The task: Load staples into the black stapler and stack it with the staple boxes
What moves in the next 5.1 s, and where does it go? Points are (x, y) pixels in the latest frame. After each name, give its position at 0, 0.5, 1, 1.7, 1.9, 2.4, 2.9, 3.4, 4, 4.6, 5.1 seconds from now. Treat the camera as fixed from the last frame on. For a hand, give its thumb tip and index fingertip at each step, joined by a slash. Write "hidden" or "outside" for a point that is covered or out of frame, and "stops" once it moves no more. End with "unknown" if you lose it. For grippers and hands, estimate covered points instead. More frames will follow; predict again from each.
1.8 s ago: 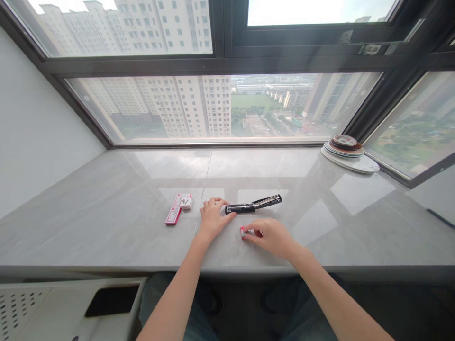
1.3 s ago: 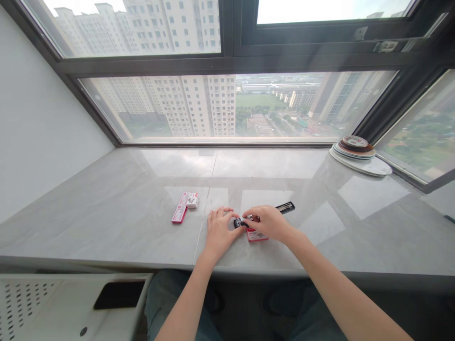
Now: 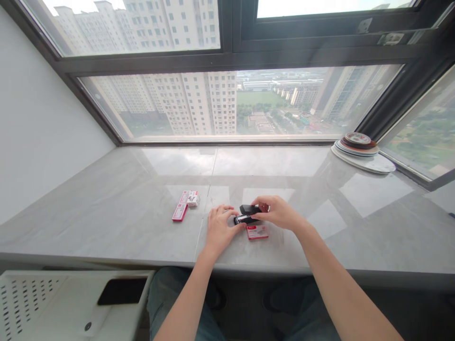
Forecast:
black stapler: (248, 214) (266, 210) (264, 220) (257, 221) stops
pink staple box: (257, 231) (259, 233) (239, 228) (247, 229) (247, 229) hidden hidden hidden hidden hidden hidden
pink staple box: (179, 213) (179, 213) (179, 213) (179, 213) (195, 223) (249, 227) (248, 228) (248, 228) hidden hidden hidden
pink staple box: (184, 198) (184, 198) (184, 198) (184, 198) (184, 198) (184, 198) (185, 194) (201, 228) (249, 226) stops
small white printed box: (193, 198) (193, 198) (193, 198) (193, 198) (193, 198) (193, 198) (193, 198) (193, 198) (193, 198) (197, 199) (244, 209)
left hand: (244, 224)/(241, 217) (243, 231)/(260, 228) (244, 239)/(244, 221) (184, 216)/(177, 208) (199, 230)/(196, 212) (251, 238)/(254, 222) (190, 195)/(197, 184) (203, 235)/(203, 220) (253, 241)/(256, 221) (195, 193)/(194, 195) (239, 205)/(242, 208)
right hand: (256, 215)/(255, 210) (265, 210)/(267, 205) (265, 218)/(262, 213) (258, 218)/(257, 211) (258, 218)/(257, 211) (258, 218)/(256, 212) (259, 219)/(257, 212) (258, 218)/(257, 211) (258, 219)/(255, 213) (252, 245)/(258, 217) (249, 241)/(251, 216)

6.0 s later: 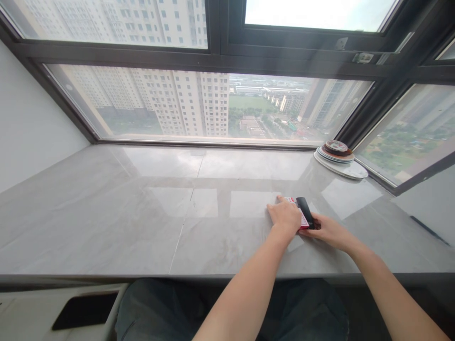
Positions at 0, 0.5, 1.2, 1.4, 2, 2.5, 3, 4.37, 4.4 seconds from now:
black stapler: (306, 213) (308, 214) (308, 214) (308, 214) (308, 214) (308, 214) (308, 214) (291, 215) (287, 215)
pink staple box: (302, 221) (300, 219) (300, 219) (300, 219) (300, 219) (300, 219) (300, 219) (284, 220) (279, 220)
small white printed box: (291, 202) (291, 203) (291, 203) (291, 203) (291, 203) (291, 203) (291, 203) (276, 205) (271, 205)
left hand: (293, 205)/(283, 197) (272, 213)/(265, 202) (222, 239)/(220, 217) unknown
right hand: (300, 231)/(298, 223) (319, 222)/(315, 211) (239, 237)/(239, 217) stops

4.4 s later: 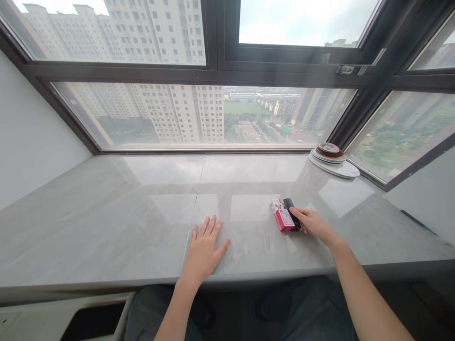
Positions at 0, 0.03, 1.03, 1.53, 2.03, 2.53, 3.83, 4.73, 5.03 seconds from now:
black stapler: (291, 214) (287, 214) (257, 222) (256, 222) (258, 223) (232, 226) (248, 225) stops
pink staple box: hidden hidden (219, 230) (219, 230) (220, 226) (231, 245) (241, 241) (227, 242) (229, 243)
pink staple box: hidden hidden (219, 227) (175, 230) stops
pink staple box: (285, 219) (281, 219) (196, 207) stops
small white printed box: (277, 205) (273, 205) (222, 200) stops
left hand: (226, 239)/(224, 221) (226, 238)/(224, 221) (201, 208)/(192, 200) (182, 229)/(175, 222) (227, 227)/(221, 217) (235, 252)/(237, 232) (228, 251)/(229, 240) (226, 250)/(229, 235) (225, 249)/(227, 239)
right hand: (291, 209)/(287, 217) (286, 210)/(283, 217) (259, 217)/(256, 216) (257, 217)/(256, 215) (259, 224)/(260, 218) (226, 228)/(226, 221) (253, 234)/(255, 239) (224, 227)/(222, 229) (233, 241)/(232, 244)

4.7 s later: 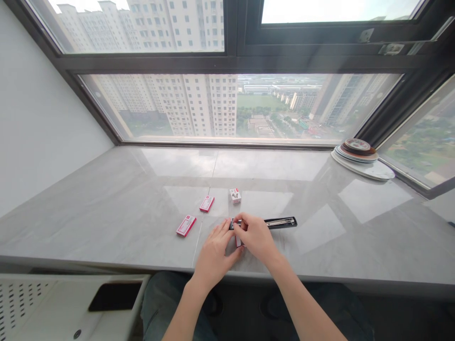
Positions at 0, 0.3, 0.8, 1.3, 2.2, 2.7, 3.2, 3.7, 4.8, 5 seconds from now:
black stapler: (263, 224) (262, 225) (262, 225) (263, 225) (254, 219) (261, 227) (265, 231) (243, 225) (193, 213) (197, 213)
pink staple box: (240, 240) (243, 241) (250, 238) (251, 239) (221, 241) (202, 221) hidden hidden hidden hidden
pink staple box: (207, 204) (207, 204) (207, 204) (207, 204) (207, 204) (207, 204) (228, 196) (222, 207) (182, 200) (181, 200)
small white printed box: (235, 195) (235, 195) (235, 195) (235, 195) (235, 195) (235, 195) (238, 196) (233, 209) (189, 201) (189, 202)
left hand: (239, 247)/(242, 233) (238, 247)/(241, 236) (233, 237)/(232, 246) (242, 237)/(246, 229) (223, 238)/(222, 238) (209, 221)/(206, 207) (241, 208)/(238, 193) (233, 222)/(235, 212) (188, 213)/(193, 203) (184, 212)/(188, 201)
right hand: (238, 224)/(235, 225) (247, 239)/(246, 242) (266, 240)/(268, 250) (288, 222)/(283, 215) (253, 218)/(251, 213) (258, 222)/(255, 214) (264, 222)/(260, 217) (244, 226)/(238, 220) (195, 231)/(197, 215) (201, 232)/(204, 210)

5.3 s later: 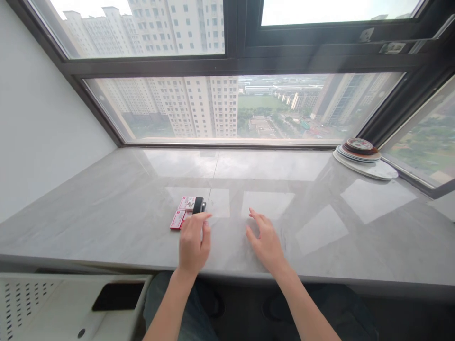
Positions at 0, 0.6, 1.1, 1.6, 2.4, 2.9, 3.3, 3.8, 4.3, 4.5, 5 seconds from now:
black stapler: (198, 207) (198, 207) (198, 207) (198, 207) (198, 207) (198, 207) (198, 207) (198, 207) (195, 215) (213, 211) (240, 212)
left hand: (208, 223)/(212, 213) (247, 238)/(246, 218) stops
right hand: (252, 227)/(251, 210) (263, 234)/(261, 217) stops

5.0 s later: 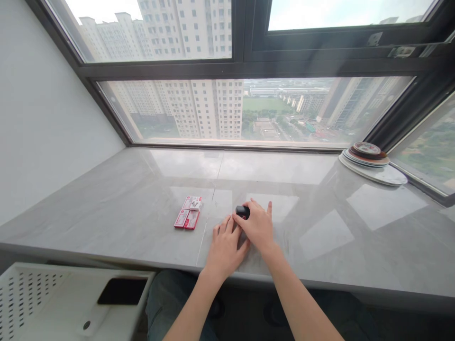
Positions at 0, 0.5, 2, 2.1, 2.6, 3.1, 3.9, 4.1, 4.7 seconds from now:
black stapler: (243, 212) (262, 212) (262, 214) (262, 214) (262, 214) (262, 214) (268, 223) stops
pink staple box: (191, 220) (191, 220) (257, 238) (253, 238) (262, 238) (259, 240) (260, 244) stops
silver strip of staples: hidden hidden (257, 243) (255, 242) (267, 241) (261, 244) (257, 227) (251, 227) (246, 227)
left hand: (248, 239)/(247, 219) (245, 235)/(244, 216) (249, 246)/(253, 227) (248, 246)/(253, 228) (249, 240)/(251, 227) (253, 239)/(254, 233) (248, 232)/(248, 224) stops
right hand: (237, 214)/(241, 210) (294, 209)/(282, 206) (265, 235)/(265, 239) (261, 236)/(260, 241) (276, 240)/(273, 232) (266, 248)/(265, 239) (259, 231)/(257, 230) (256, 227)/(254, 227) (260, 235)/(257, 232)

